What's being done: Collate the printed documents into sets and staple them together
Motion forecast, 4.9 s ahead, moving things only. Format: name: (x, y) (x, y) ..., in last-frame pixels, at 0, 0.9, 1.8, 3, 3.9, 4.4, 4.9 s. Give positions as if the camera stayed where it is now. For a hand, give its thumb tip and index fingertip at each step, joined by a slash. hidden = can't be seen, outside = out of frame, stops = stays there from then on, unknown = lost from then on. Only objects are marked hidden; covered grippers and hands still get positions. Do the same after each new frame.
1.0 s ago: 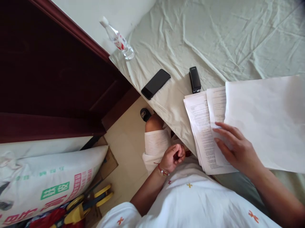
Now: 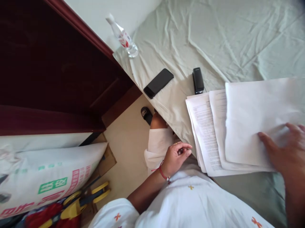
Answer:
left hand: (192, 150)/(192, 150) (194, 135)/(193, 143) (198, 127)/(192, 136) (198, 129)/(197, 135) stops

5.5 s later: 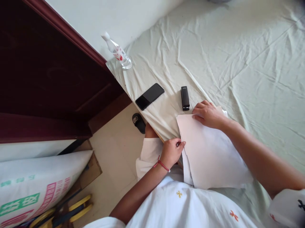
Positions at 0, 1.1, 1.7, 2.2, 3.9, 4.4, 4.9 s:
stack of white printed papers: (212, 150) (204, 144) (205, 144) (203, 144) (228, 160) (223, 122) (208, 138)
left hand: (185, 142)/(183, 148) (183, 138)/(182, 147) (182, 138)/(180, 146) (182, 138)/(180, 146) (170, 139)/(170, 128) (173, 130)/(164, 146) (169, 131)/(170, 132)
right hand: (193, 115)/(194, 116) (224, 131)/(227, 129) (225, 131)/(226, 127) (224, 128)/(223, 129) unknown

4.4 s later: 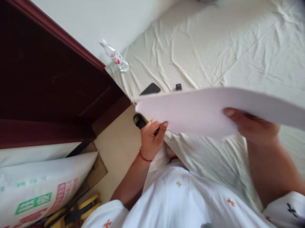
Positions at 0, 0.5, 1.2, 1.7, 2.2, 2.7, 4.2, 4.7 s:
stack of white printed papers: (210, 113) (203, 131) (209, 133) (215, 135) (211, 128) (209, 128) (207, 130) (208, 133)
left hand: (166, 123)/(159, 138) (166, 126)/(168, 128) (172, 119)/(177, 111) (173, 116)/(178, 109) (176, 115)/(176, 109) (178, 111)/(179, 111) (181, 117)/(178, 109) (181, 116)/(177, 108)

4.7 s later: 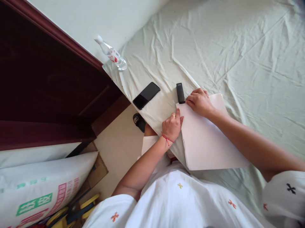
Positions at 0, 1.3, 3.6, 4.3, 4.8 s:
stack of white printed papers: (211, 134) (222, 152) (215, 148) (208, 146) (200, 145)
left hand: (182, 117)/(178, 108) (166, 146)/(168, 147) (199, 191)/(193, 187) (188, 149)/(184, 152) (172, 148)/(172, 149)
right hand: (186, 100)/(185, 104) (196, 113)/(197, 117) (201, 143)/(195, 143) (230, 144)/(232, 142) (225, 143)/(224, 142)

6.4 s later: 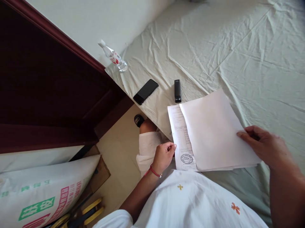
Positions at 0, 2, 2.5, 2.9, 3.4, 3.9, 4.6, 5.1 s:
stack of white printed papers: (212, 133) (229, 130) (225, 132) (225, 131) (221, 132) (216, 138) (215, 137) (218, 130)
left hand: (176, 144)/(176, 150) (170, 158)/(171, 158) (167, 191)/(166, 212) (161, 121)/(156, 123) (164, 127)/(158, 124) (201, 163)/(193, 168) (185, 151)/(183, 155) (185, 151)/(183, 155)
right hand: (238, 132)/(241, 134) (259, 135)/(264, 136) (250, 137)/(258, 139) (249, 136)/(257, 137) (242, 136)/(247, 136) (237, 139)/(241, 138) (235, 137)/(239, 137) (245, 135)/(250, 136)

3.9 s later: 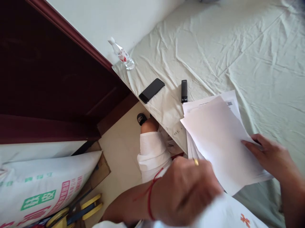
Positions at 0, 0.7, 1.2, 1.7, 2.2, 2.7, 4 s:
stack of white printed papers: (222, 141) (221, 140) (225, 133) (217, 136) (205, 135) stops
left hand: (210, 166)/(200, 170) (189, 153)/(187, 156) (189, 152)/(187, 157) (189, 151)/(187, 155) (187, 153)/(188, 155) (188, 151)/(185, 155) (190, 152)/(185, 155)
right hand: (244, 143)/(248, 143) (242, 141)/(246, 141) (252, 139)/(258, 141) (239, 140)/(242, 142) (225, 141)/(223, 141) (227, 130)/(227, 129) (230, 130)/(228, 130)

